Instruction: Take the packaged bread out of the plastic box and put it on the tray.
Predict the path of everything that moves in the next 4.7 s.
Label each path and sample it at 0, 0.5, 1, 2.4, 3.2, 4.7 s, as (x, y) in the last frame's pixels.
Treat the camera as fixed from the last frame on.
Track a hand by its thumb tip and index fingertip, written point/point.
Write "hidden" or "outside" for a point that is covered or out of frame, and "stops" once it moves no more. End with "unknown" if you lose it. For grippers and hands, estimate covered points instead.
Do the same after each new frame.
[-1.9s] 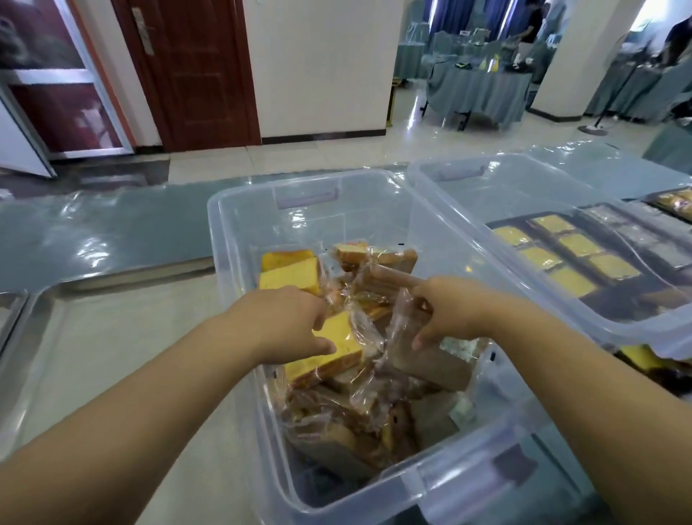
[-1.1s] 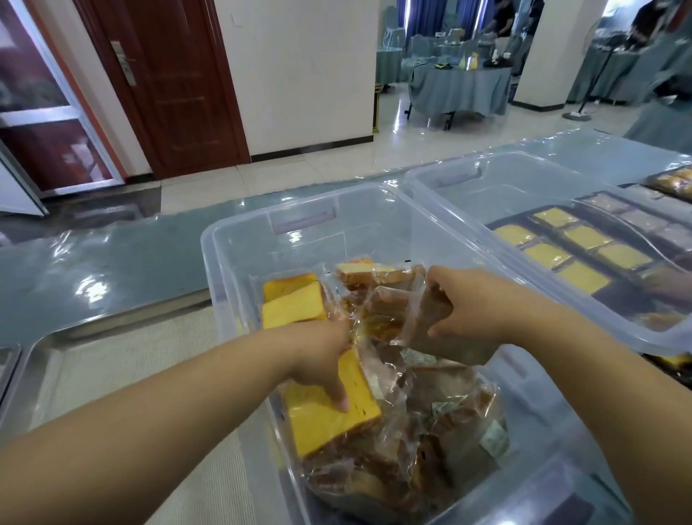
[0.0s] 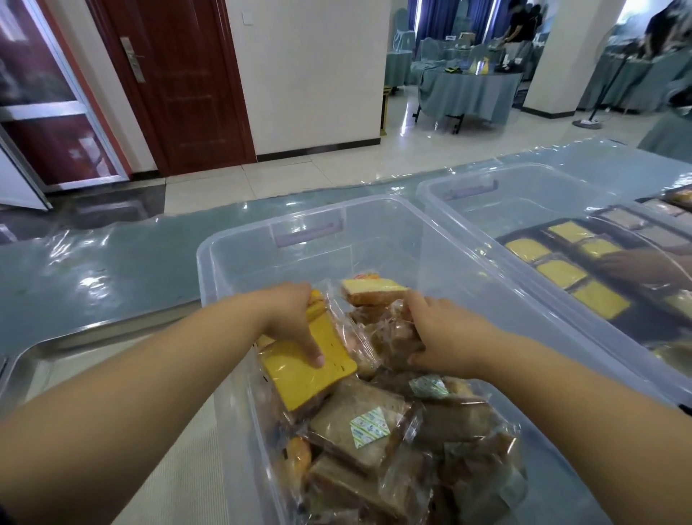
yellow packaged bread slices: (307, 363) (306, 274) (78, 339) (75, 385) outside hidden
brown packaged bread slices: (404, 333) (432, 300) (260, 293) (198, 345) (190, 339) (190, 339)
left hand: (325, 361)/(311, 305) (323, 265)/(304, 221) (52, 314)/outside (69, 365)/(48, 349) outside outside
right hand: (404, 354)/(406, 308) (412, 285)/(431, 269) (274, 244)/(300, 216) (198, 319)/(220, 309) (14, 386)/(40, 369) (18, 338)/(72, 295)

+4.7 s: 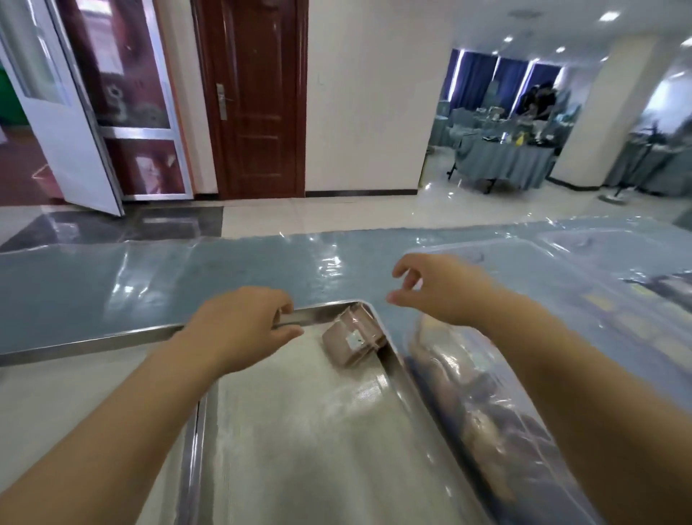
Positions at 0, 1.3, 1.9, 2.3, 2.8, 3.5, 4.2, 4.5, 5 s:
brown packaged bread slices: hidden (549, 408) (591, 388) (593, 358) (599, 310) (591, 305) (600, 322) (607, 333) (607, 333)
yellow packaged bread slices: (430, 314) (430, 314) (430, 314) (430, 314) (428, 322) (424, 334) (422, 319) (466, 270) (475, 322)
left hand: (307, 322)/(294, 307) (512, 358)/(495, 343) (473, 344)/(501, 345) (485, 353)/(492, 337) (553, 294)/(537, 290) (503, 308)/(485, 297) (461, 301)/(454, 300) (508, 273)/(505, 266) (514, 338)/(495, 308)
right hand: (382, 294)/(390, 274) (554, 406)/(576, 388) (595, 364)/(591, 360) (597, 342)/(586, 331) (600, 314)/(599, 307) (586, 301)/(589, 291) (594, 314)/(603, 309) (595, 312)/(610, 306) (594, 311)/(612, 303)

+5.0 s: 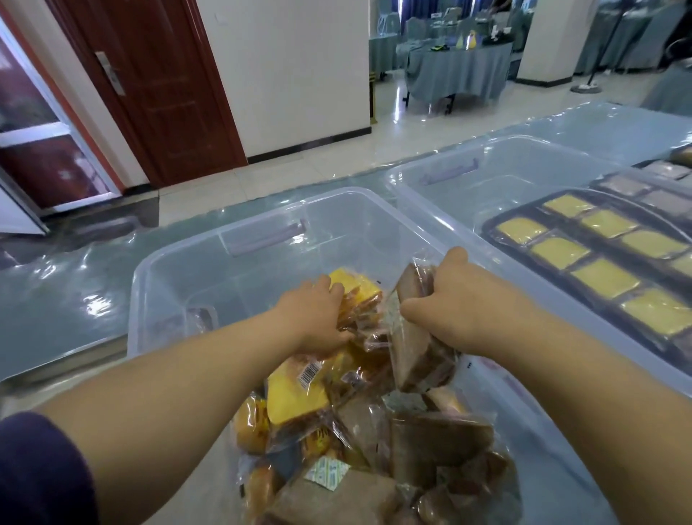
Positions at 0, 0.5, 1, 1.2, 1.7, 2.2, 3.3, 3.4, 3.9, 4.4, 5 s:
brown packaged bread slices: (418, 328) (415, 316) (300, 255) (53, 357) outside (96, 414) (129, 373) stops
yellow packaged bread slices: (351, 298) (336, 265) (138, 235) outside outside outside outside outside outside outside outside
left hand: (353, 331)/(337, 290) (323, 285)/(319, 265) (96, 283)/(41, 220) outside outside outside outside outside outside outside outside
right hand: (402, 295)/(439, 271) (404, 291)/(433, 264) (287, 267)/(313, 172) (10, 387)/outside outside (55, 400)/(89, 391) outside outside outside/(12, 429) outside outside

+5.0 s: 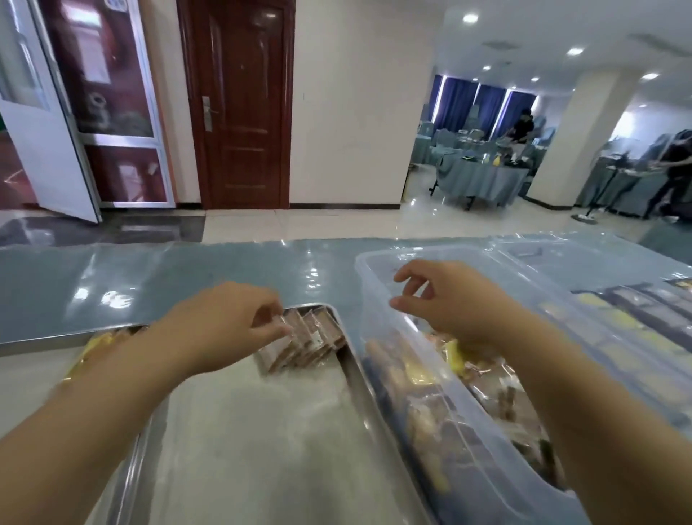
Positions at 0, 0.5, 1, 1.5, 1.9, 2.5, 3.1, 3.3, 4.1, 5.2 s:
brown packaged bread slices: (539, 410) (539, 410) (516, 403) (531, 377) (536, 374) (532, 376) (569, 394) (570, 400) (572, 397) (525, 278)
brown packaged bread slices: hidden hidden hidden hidden (503, 394) (496, 394) (490, 395) (483, 395) (493, 346) (414, 251)
left hand: (295, 325)/(285, 319) (509, 348)/(490, 339) (490, 429)/(485, 398) (482, 458)/(475, 428) (468, 439)/(483, 431) (494, 349)/(499, 364) (496, 370)/(491, 364) (487, 400)/(478, 378) (486, 333)/(496, 325) (433, 270)/(415, 239)
right hand: (386, 298)/(391, 279) (529, 362)/(522, 343) (542, 412)/(533, 401) (520, 355)/(530, 349) (523, 354)/(531, 349) (517, 357)/(514, 357) (567, 378)/(561, 369) (569, 383)/(563, 372) (574, 389)/(563, 369) (541, 285)/(554, 256)

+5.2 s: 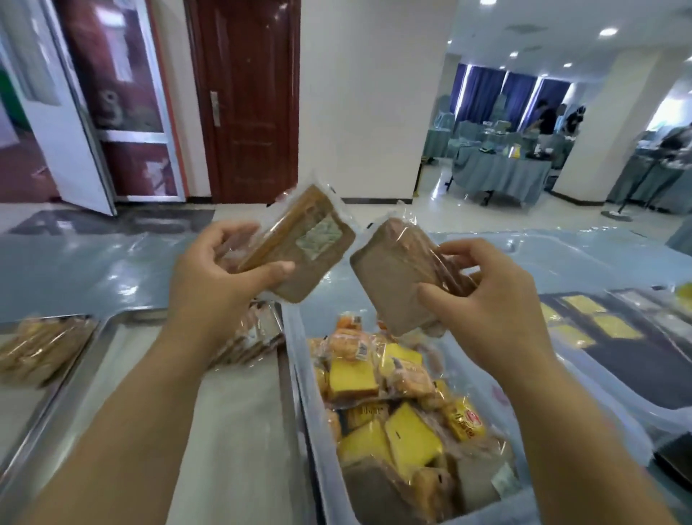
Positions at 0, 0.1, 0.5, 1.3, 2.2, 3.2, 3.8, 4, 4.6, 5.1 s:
brown packaged bread slices: (402, 276) (348, 271) (162, 374) (173, 321) (194, 327) stops
brown packaged bread slices: (297, 242) (240, 246) (91, 359) (146, 321) (156, 328) stops
brown packaged bread slices: (483, 474) (483, 474) (483, 474) (483, 474) (483, 474) (483, 474) (485, 480) (463, 432) (457, 325) (435, 307)
left hand: (292, 264)/(265, 228) (227, 273)/(191, 241) (59, 385)/(31, 349) (143, 338)/(137, 315) (98, 376)/(115, 357) (406, 357)/(405, 339) (385, 479)/(400, 458) (386, 461)/(391, 456) (388, 328)/(388, 325) (408, 333)/(397, 333)
right hand: (417, 285)/(430, 251) (359, 283)/(371, 245) (145, 367)/(162, 341) (155, 323)/(161, 315) (156, 349)/(171, 333) (453, 381)/(444, 349) (480, 456)/(471, 445) (455, 420)/(455, 406) (467, 299)/(465, 310) (441, 306)/(456, 288)

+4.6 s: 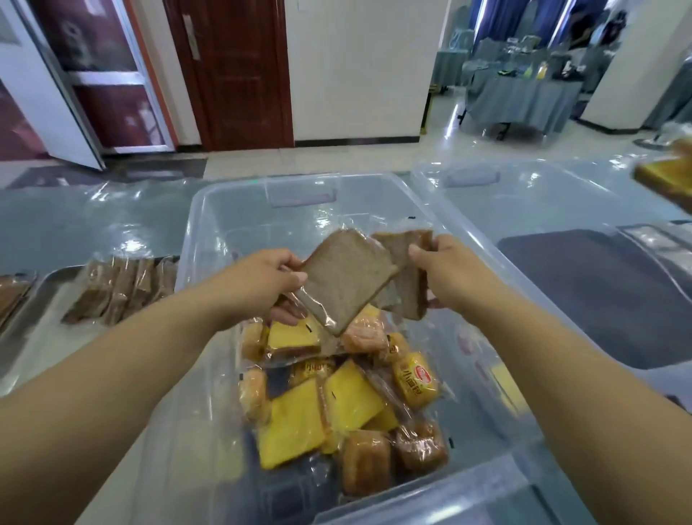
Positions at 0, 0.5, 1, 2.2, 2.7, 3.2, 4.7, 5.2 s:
brown packaged bread slices: (402, 273) (374, 253) (386, 286) (393, 296) (393, 298) (391, 290) outside outside
yellow packaged bread slices: (294, 333) (294, 333) (296, 331) (308, 414) (305, 434) (310, 387) outside outside
left hand: (306, 280)/(311, 276) (333, 285)/(327, 285) (293, 327)/(335, 298) (320, 414)/(321, 371) (317, 430)/(339, 365) (307, 387)/(325, 346) outside outside
right hand: (407, 241)/(405, 255) (368, 251)/(393, 228) (381, 282)/(396, 260) (390, 287)/(404, 263) (389, 287)/(403, 262) (387, 282)/(405, 256) outside (21, 294)/(54, 275)

